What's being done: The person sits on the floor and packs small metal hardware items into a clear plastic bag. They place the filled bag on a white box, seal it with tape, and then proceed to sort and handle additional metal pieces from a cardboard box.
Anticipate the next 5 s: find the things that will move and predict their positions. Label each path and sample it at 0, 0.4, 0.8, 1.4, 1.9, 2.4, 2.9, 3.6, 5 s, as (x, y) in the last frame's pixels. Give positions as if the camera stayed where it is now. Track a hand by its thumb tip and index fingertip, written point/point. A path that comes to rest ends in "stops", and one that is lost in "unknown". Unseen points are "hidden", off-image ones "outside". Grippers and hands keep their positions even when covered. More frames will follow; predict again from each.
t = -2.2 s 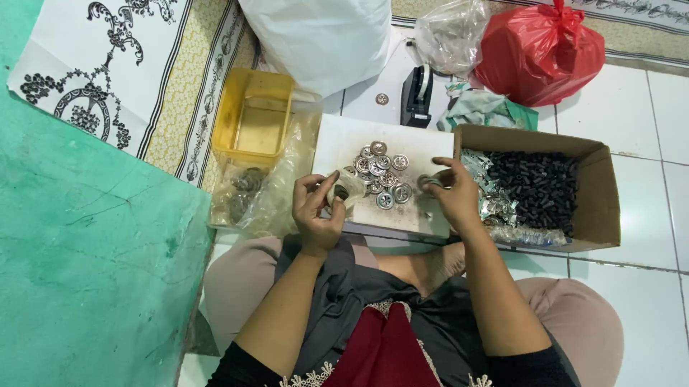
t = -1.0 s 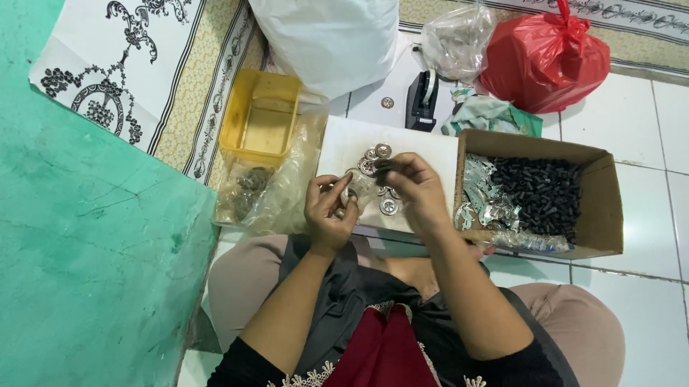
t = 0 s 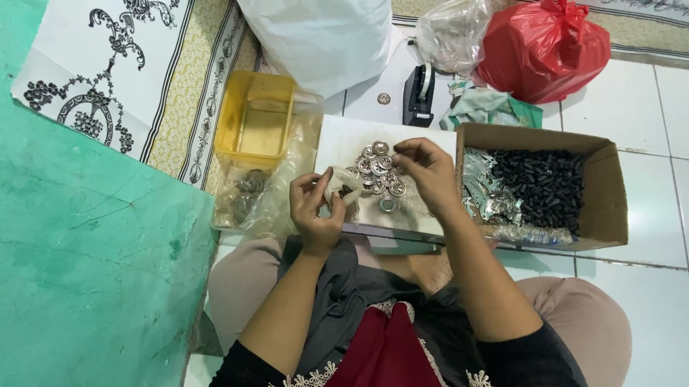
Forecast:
bunch of round metal discs: (377, 168) (372, 168) (368, 174) (374, 174) (378, 175) (382, 166) (364, 156) (349, 182) hidden
left hand: (333, 193)/(328, 168) (325, 188)/(319, 165) (328, 188)/(322, 166) (336, 188)/(333, 168) (340, 191)/(335, 168) (344, 191)/(329, 163) (356, 192)/(337, 162) (336, 190)/(326, 168) (347, 186)/(336, 164)
right hand: (392, 160)/(398, 147) (367, 187)/(367, 157) (373, 189)/(365, 171) (374, 190)/(368, 168) (375, 184)/(372, 176) (390, 169)/(387, 159) (368, 158)/(373, 143) (350, 184)/(349, 174) (367, 195)/(370, 180)

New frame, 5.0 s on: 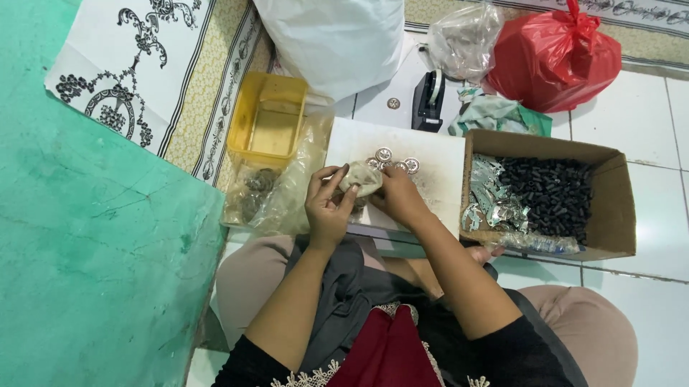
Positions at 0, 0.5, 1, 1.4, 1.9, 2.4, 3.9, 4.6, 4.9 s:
bunch of round metal discs: (383, 178) (386, 180) (383, 163) (367, 176) (368, 180) (364, 179) hidden hidden hidden
bunch of round metal discs: hidden hidden hidden hidden hidden hidden (392, 161) (359, 173) (357, 181)
right hand: (373, 198)/(376, 183) (383, 197)/(379, 182) (378, 178)/(388, 147) (365, 182)/(365, 167) (368, 176)/(368, 165) (364, 183)/(364, 170) (399, 166)/(397, 152) (365, 175)/(368, 159) (367, 181)/(361, 168)

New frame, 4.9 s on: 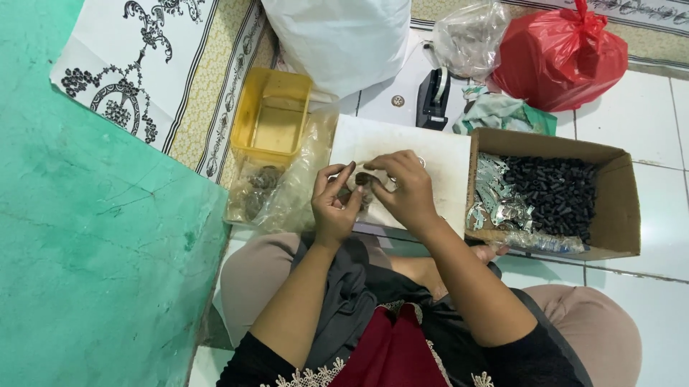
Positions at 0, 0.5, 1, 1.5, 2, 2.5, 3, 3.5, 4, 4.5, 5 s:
bunch of round metal discs: hidden (415, 193) (412, 192) (414, 190) (411, 163) hidden hidden hidden hidden hidden hidden
bunch of round metal discs: hidden (401, 183) (401, 183) (401, 183) (401, 183) (401, 183) (403, 182) (403, 205) (404, 206) (400, 222) (379, 182)
right hand: (372, 179)/(367, 166) (401, 156)/(397, 145) (412, 202)/(409, 184) (419, 197)/(411, 178) (407, 173)/(419, 140) (413, 154)/(408, 137) (410, 177)/(406, 161) (410, 204)/(399, 195) (412, 207)/(402, 194) (402, 233)/(395, 220) (381, 185)/(376, 171)

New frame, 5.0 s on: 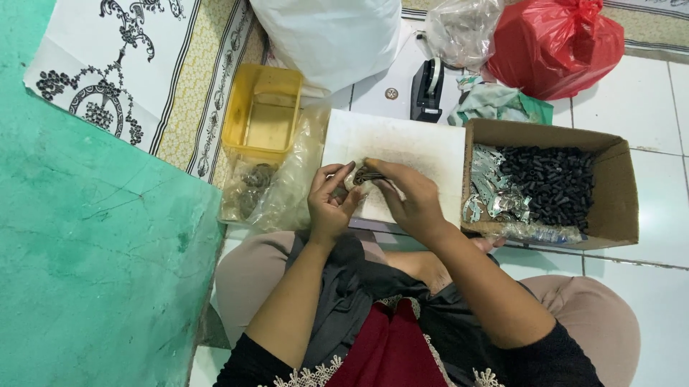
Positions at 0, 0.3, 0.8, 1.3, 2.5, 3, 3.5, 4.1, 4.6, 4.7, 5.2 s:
small clear plastic bag: (358, 182) (359, 180) (371, 180) (415, 192) (423, 187) (422, 184) (419, 188) (404, 182) (406, 181) stops
left hand: (359, 187)/(349, 165) (355, 187)/(348, 161) (359, 182)/(349, 158) (395, 182)/(392, 178) (417, 239)/(395, 166) (421, 235)/(412, 202) (419, 227)/(413, 207) (383, 190)/(371, 177) (412, 145)/(396, 131) (410, 140)/(393, 124) (393, 147)/(402, 138)
right hand: (373, 178)/(367, 164) (369, 165)/(372, 137) (390, 171)/(385, 154) (454, 173)/(435, 180) (441, 170)/(444, 157) (452, 151)/(455, 143) (444, 149)/(446, 144) (425, 142)/(429, 138) (424, 146)/(429, 131) (423, 145)/(429, 131) (430, 152)/(426, 142)

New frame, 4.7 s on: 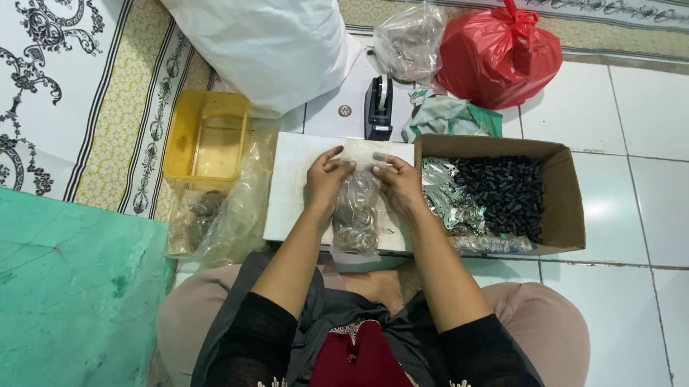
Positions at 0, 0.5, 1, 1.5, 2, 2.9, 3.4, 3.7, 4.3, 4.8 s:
small clear plastic bag: (357, 204) (360, 209) (360, 210) (362, 212) (361, 215) (361, 222) (361, 212) (365, 208) (359, 210) (355, 210)
left hand: (354, 166)/(339, 150) (340, 172)/(348, 163) (353, 174)/(337, 147) (351, 180)/(354, 170) (353, 218)/(359, 187) (357, 211)/(355, 192) (357, 205)/(359, 193) (359, 204)/(361, 192) (359, 209)/(361, 199) (355, 207)/(357, 199)
right hand: (370, 169)/(376, 154) (377, 176)/(373, 166) (369, 180)/(383, 152) (375, 182)/(371, 173) (359, 227)/(363, 196) (354, 249)/(360, 205) (359, 255)/(362, 200) (370, 216)/(370, 196) (398, 121)/(403, 107) (392, 118)/(403, 107)

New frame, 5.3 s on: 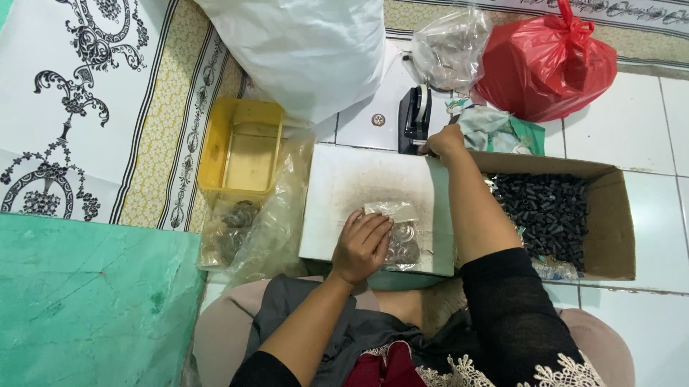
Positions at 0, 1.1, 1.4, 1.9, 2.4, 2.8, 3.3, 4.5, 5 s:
strip of clear tape: (419, 146) (404, 208) (399, 219) (396, 220) (392, 214) hidden hidden hidden hidden
left hand: (390, 231)/(394, 223) (395, 230)/(395, 224) (394, 231)/(394, 230) (393, 231)/(394, 230) (393, 233)/(394, 228) (401, 238)/(396, 236) (396, 225)/(380, 191) (349, 206)/(357, 191) (396, 236)/(381, 218)
right hand: (422, 150)/(445, 135) (404, 210)/(416, 171) (396, 222)/(410, 185) (394, 222)/(398, 183) (388, 213)/(400, 182) (405, 219)/(419, 194) (400, 250)/(426, 222) (396, 254)/(401, 241) (404, 237)/(424, 221)

